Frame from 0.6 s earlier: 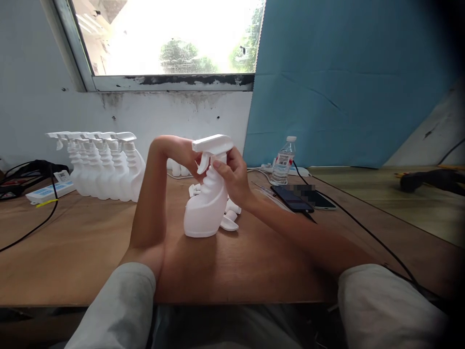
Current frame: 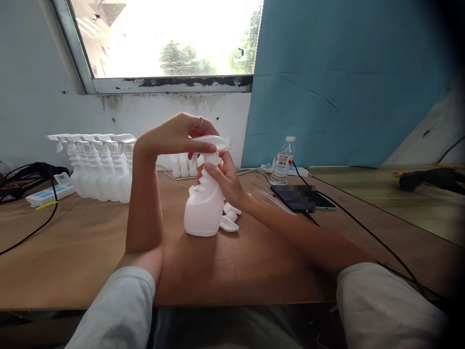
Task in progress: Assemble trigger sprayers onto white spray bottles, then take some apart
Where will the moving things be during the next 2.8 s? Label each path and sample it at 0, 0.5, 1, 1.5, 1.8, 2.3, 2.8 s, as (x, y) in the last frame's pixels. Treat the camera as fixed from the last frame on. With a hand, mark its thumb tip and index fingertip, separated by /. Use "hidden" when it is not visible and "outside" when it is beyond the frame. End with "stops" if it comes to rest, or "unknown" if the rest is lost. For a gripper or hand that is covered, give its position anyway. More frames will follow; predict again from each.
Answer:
left hand: (215, 153)/(218, 145) (215, 150)/(213, 150) stops
right hand: (206, 164)/(213, 162) (206, 170)/(202, 165) stops

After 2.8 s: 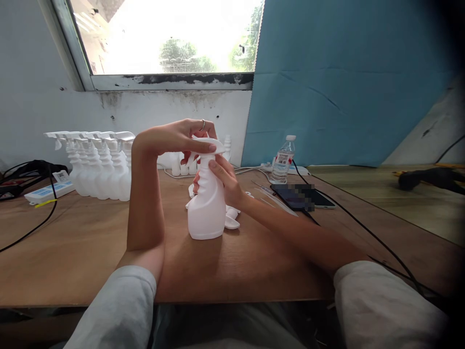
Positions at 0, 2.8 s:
left hand: (216, 151)/(215, 151) (207, 144)/(207, 140)
right hand: (210, 161)/(205, 162) (196, 176)/(189, 167)

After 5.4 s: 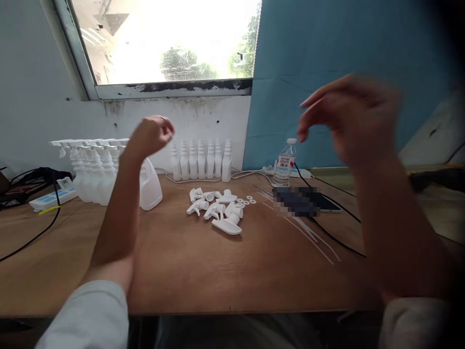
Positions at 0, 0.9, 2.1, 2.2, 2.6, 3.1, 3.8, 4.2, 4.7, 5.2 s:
white trigger sprayer head: (197, 207) (201, 206) (217, 232) (218, 232) (220, 235) (220, 236) (219, 237) (220, 234) stops
left hand: (173, 137)/(175, 138) (199, 215)/(208, 201) (221, 241)/(221, 227) (221, 240)/(220, 228) (222, 245)/(223, 236) (222, 244)/(224, 238) (221, 246)/(221, 238) (220, 242)/(216, 228) (221, 242)/(226, 229) (222, 242)/(227, 230)
right hand: (319, 100)/(307, 106) (246, 203)/(244, 203) (230, 234)/(227, 231) (232, 236)/(226, 230) (232, 238)/(230, 236) (231, 239)/(228, 238) (230, 239)/(226, 236) (229, 239)/(219, 232) (257, 205)/(258, 207) (278, 217)/(285, 219)

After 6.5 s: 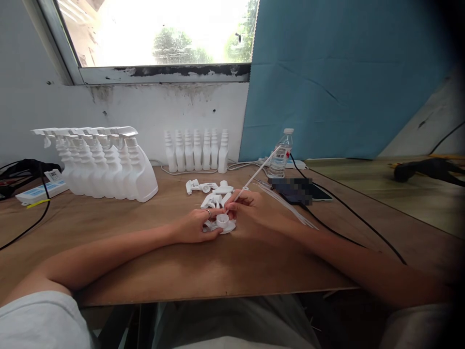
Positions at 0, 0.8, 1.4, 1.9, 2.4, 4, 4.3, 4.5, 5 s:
white plastic spray bottle: (171, 153) (171, 153) (171, 153) (171, 153) (171, 151) (215, 189) (220, 194) (222, 196) (223, 198)
thin white dip tube: (252, 178) (262, 172) (249, 167) (254, 168) (240, 162) hidden hidden hidden hidden
left hand: (220, 231)/(225, 215) (220, 231)/(227, 213) (221, 231)/(225, 216) (209, 201)/(214, 196) (176, 161)/(176, 157) (204, 207)/(200, 183) (205, 212)/(205, 187) (207, 216)/(206, 190) (211, 221)/(209, 193)
right hand: (228, 205)/(230, 209) (226, 203)/(229, 211) (222, 210)/(230, 216) (219, 210)/(226, 218) (219, 232)/(219, 224) unknown

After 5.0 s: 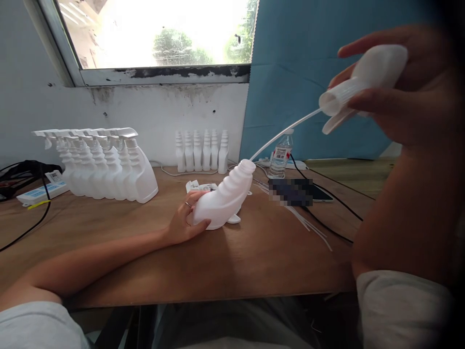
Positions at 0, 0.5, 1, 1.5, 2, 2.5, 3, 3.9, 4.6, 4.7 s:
white trigger sprayer head: hidden (255, 145) (236, 141) (232, 140) (228, 143) (215, 140) (223, 139) stops
left hand: (210, 222)/(209, 194) (211, 222)/(207, 194) (214, 226)/(211, 197) (214, 225)/(212, 197) (214, 224)/(212, 197) (213, 224)/(211, 197) (222, 134)/(219, 128) (221, 142)/(222, 137) stops

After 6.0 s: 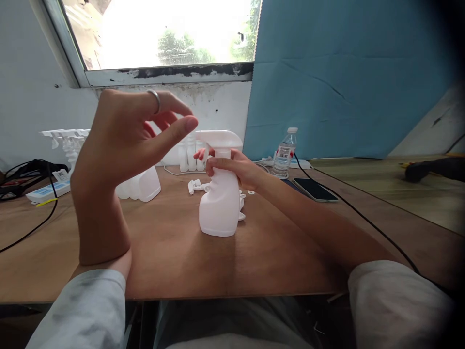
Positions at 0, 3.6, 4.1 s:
white trigger sprayer head: (219, 141) hidden (24, 142)
white plastic spray bottle: (220, 202) hidden (59, 185)

